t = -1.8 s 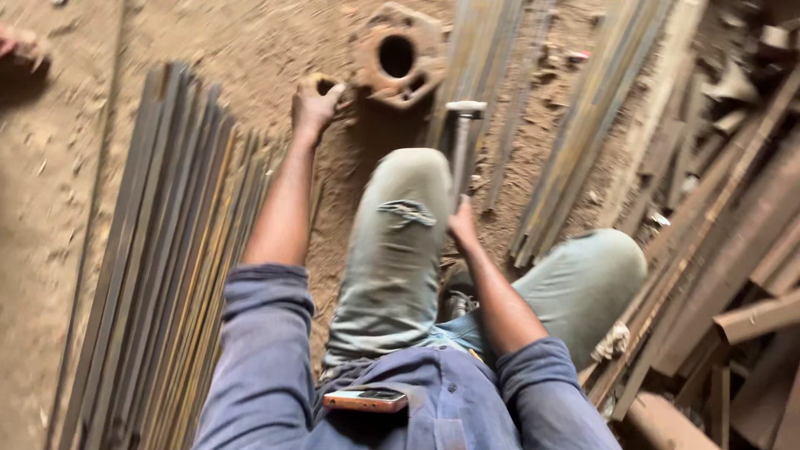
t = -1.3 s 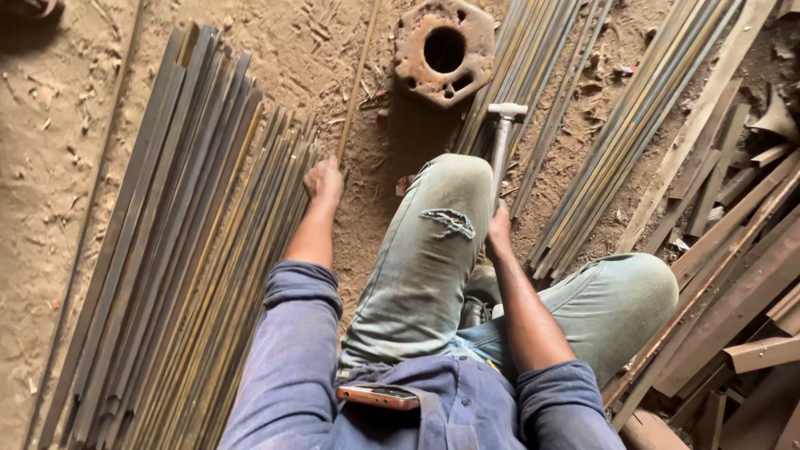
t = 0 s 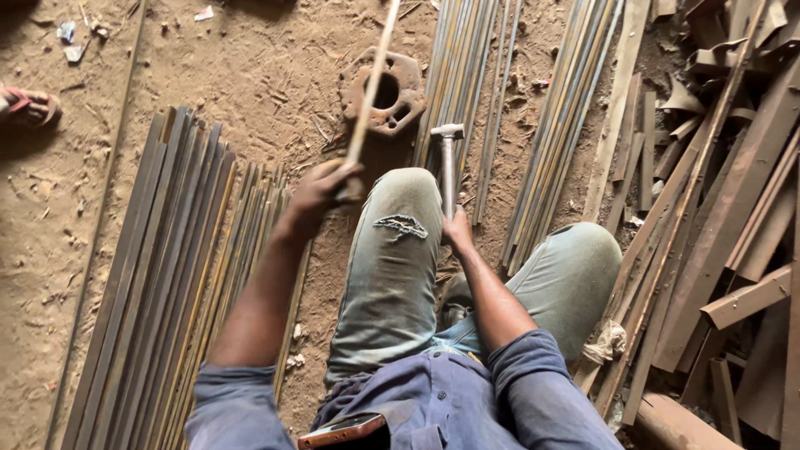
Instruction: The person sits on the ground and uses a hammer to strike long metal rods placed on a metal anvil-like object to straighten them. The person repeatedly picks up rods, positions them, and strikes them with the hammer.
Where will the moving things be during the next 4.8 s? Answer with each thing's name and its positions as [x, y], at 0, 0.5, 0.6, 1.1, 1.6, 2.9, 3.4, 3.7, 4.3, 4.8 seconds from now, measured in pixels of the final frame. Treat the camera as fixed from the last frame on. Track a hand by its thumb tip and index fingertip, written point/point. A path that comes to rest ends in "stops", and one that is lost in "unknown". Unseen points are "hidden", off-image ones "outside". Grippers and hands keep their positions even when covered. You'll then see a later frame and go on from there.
metal hammer: [449, 170] [450, 200] [450, 202] [455, 193] [484, 90] [433, 136] [417, 128] [419, 135] [423, 143] [448, 117]
long thin square metal rod: [375, 75] [484, 29] [494, 25] [467, 46] [381, 118] [395, 87] [424, 63] [478, 20] [497, 10] [387, 94]
left hand: [350, 167]/[360, 175] [473, 50]/[512, 56] [482, 41]/[522, 52] [456, 60]/[493, 83] [372, 214]/[377, 224] [386, 150]/[392, 166] [416, 138]/[448, 109] [467, 58]/[513, 24] [490, 35]/[532, 50] [371, 178]/[374, 197]
right hand: [438, 210]/[445, 208] [439, 214]/[446, 211] [437, 213]/[445, 212] [447, 207]/[439, 215] [462, 162]/[470, 164] [446, 185]/[453, 180] [436, 197]/[445, 189] [438, 195]/[447, 183] [438, 196]/[443, 198] [446, 182]/[454, 174]

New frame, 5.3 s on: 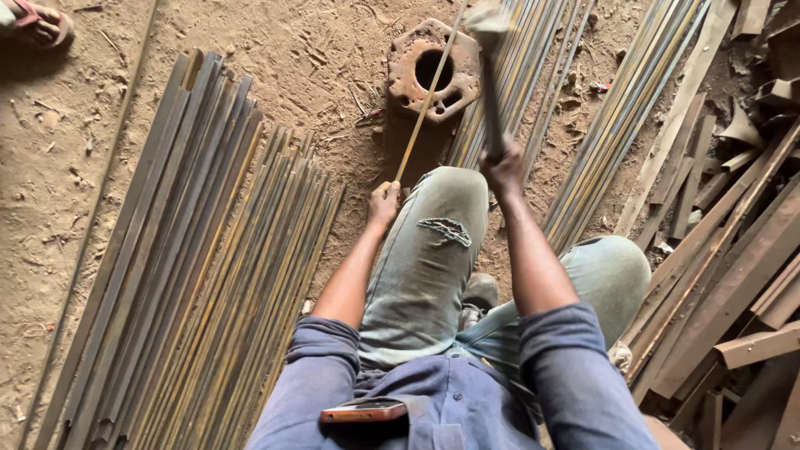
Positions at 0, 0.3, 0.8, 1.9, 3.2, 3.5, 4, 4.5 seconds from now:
metal hammer: [490, 85] [484, 125] [465, 131] [467, 108] [473, 138] [469, 128] [463, 134] [463, 136]
long thin square metal rod: [431, 90] [429, 93] [505, 118] [538, 91] [417, 129] [507, 157] [595, 154] [605, 145]
left hand: [396, 181]/[397, 195] [395, 180]/[395, 192] [493, 179]/[510, 189] [521, 99]/[554, 110] [388, 234]/[383, 239] [492, 193]/[522, 163] [570, 149]/[601, 166] [580, 117]/[617, 154]
right hand: [487, 150]/[489, 136] [479, 187]/[487, 181] [489, 183]/[481, 182] [473, 203]/[477, 198] [480, 193]/[494, 184] [480, 196]/[493, 188] [482, 187]/[491, 176] [482, 186]/[490, 175]

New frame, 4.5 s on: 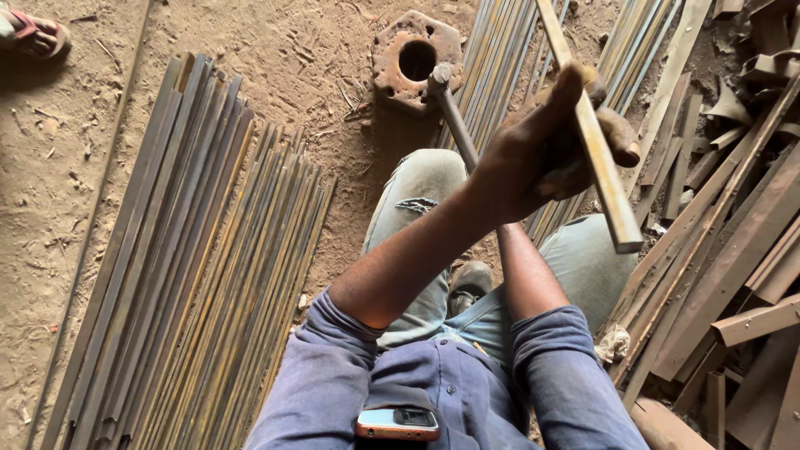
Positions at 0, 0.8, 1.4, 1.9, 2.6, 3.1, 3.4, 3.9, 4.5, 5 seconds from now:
metal hammer: [456, 125] [471, 126] [497, 104] [473, 100] [508, 62] [485, 73] [525, 32] [495, 91] [479, 117] [478, 119]
long thin square metal rod: [581, 100] [419, 88] [433, 81] [421, 105] [405, 134] [389, 168] [383, 168] [382, 159] outside [461, 25]
left hand: [555, 72]/[594, 109] [376, 189]/[374, 216] [394, 163]/[389, 168] [370, 200]/[371, 214] [342, 250]/[340, 266] [329, 272]/[328, 273] [330, 272]/[328, 270] [320, 262]/[320, 277] [187, 22]/[186, 31] [445, 10]/outside
right hand: [476, 174]/[485, 163] [469, 186]/[482, 171] [489, 177]/[494, 165] [494, 162]/[491, 147] [494, 127]/[500, 122] [493, 131]/[495, 122] [494, 79]/[507, 76] [489, 153]/[496, 145] [485, 181]/[489, 168] [483, 183]/[486, 171]

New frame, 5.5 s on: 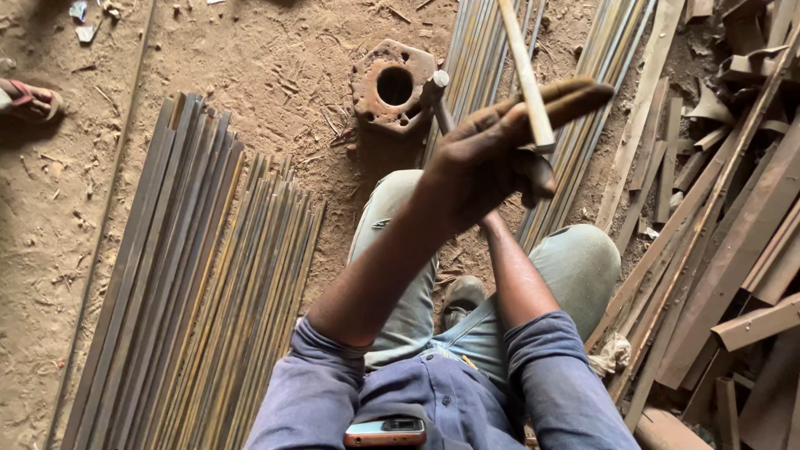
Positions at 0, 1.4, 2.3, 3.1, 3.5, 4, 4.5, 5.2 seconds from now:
metal hammer: [444, 116] [442, 111] [498, 84] [460, 135] [450, 132] [430, 136] [426, 107] [451, 142]
long thin square metal rod: [522, 65] [470, 53] [405, 97] [392, 102] [459, 87] [526, 52] [464, 83] [395, 117]
left hand: [508, 115]/[561, 86] [470, 150]/[478, 138] [380, 189]/[383, 208] [365, 212]/[367, 224] [452, 139]/[484, 150] [514, 66]/[548, 83] [451, 112]/[469, 105] [355, 236]/[349, 235]
right hand: [460, 192]/[468, 176] [457, 195]/[463, 186] [466, 151]/[477, 141] [465, 195]/[470, 177] [462, 192]/[471, 178] [455, 198]/[466, 181] [452, 203]/[465, 186] [459, 199]/[463, 192]

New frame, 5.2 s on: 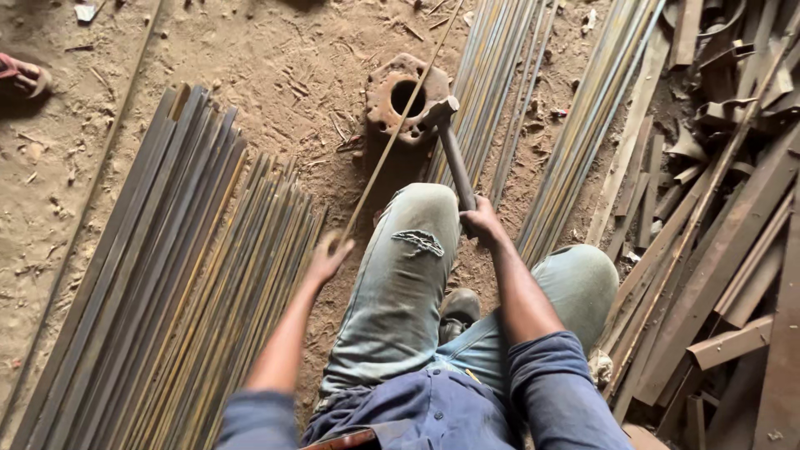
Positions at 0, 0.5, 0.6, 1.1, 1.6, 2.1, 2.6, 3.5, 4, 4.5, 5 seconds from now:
metal hammer: [454, 156] [501, 97] [510, 84] [461, 112] [444, 154] [443, 150] [438, 142] [433, 146] [431, 156] [435, 152] [450, 119]
long thin square metal rod: [400, 125] [385, 140] [372, 162] [362, 185] [413, 63] [415, 66] [516, 91] [569, 66] [553, 74] [398, 114] [398, 105]
left hand: [349, 241]/[343, 239] [317, 265]/[316, 280] [305, 284]/[304, 294] [294, 295]/[293, 301] [350, 196]/[353, 197] [352, 195]/[361, 203] [483, 228]/[509, 178] [562, 140]/[601, 169] [550, 137]/[594, 162] [354, 225]/[360, 241] [361, 196]/[358, 209]
right hand: [457, 212]/[461, 206] [477, 169]/[489, 161] [475, 148]/[486, 142] [470, 182]/[475, 169] [462, 213]/[466, 199] [448, 210]/[458, 195] [440, 200]/[450, 190] [445, 199]/[444, 193] [440, 202]/[444, 196] [442, 210]/[445, 206] [447, 187]/[455, 171]

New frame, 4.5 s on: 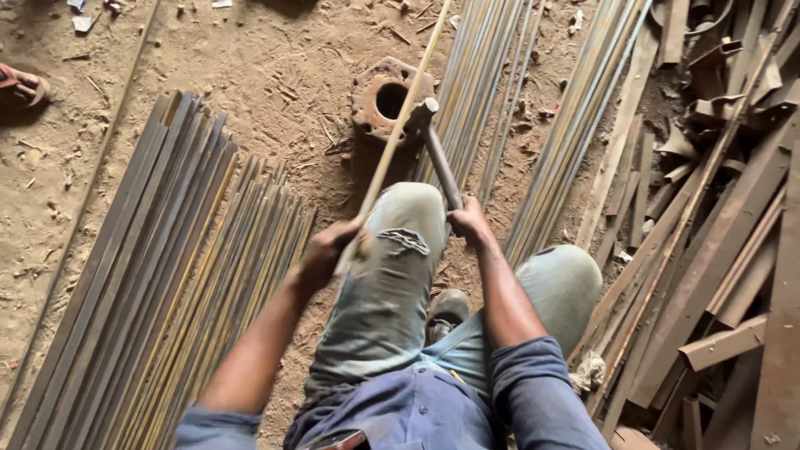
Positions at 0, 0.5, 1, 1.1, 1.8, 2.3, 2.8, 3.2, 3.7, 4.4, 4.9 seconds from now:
metal hammer: [439, 156] [454, 123] [447, 138] [443, 151] [442, 166] [429, 148] [424, 137] [442, 158] [454, 192] [445, 200] [435, 190]
long thin square metal rod: [402, 119] [398, 111] [394, 131] [386, 138] [438, 102] [510, 68] [489, 65] [391, 107] [418, 79] [479, 51] [548, 107]
left hand: [361, 227]/[368, 244] [367, 202]/[365, 214] [374, 190]/[374, 207] [368, 198]/[369, 213] [411, 209]/[423, 223] [513, 113]/[542, 132] [465, 117]/[499, 124] [335, 225]/[335, 248] [284, 186]/[274, 190] [372, 119]/[369, 119] [501, 240]/[504, 238]
right hand: [448, 213]/[450, 209] [452, 189]/[460, 174] [463, 197]/[464, 182] [461, 207]/[466, 189] [459, 213]/[462, 207] [447, 194]/[448, 188] [446, 215]/[450, 201] [442, 217]/[440, 214] [441, 236]/[440, 239] [424, 240]/[429, 236] [418, 236]/[427, 233]

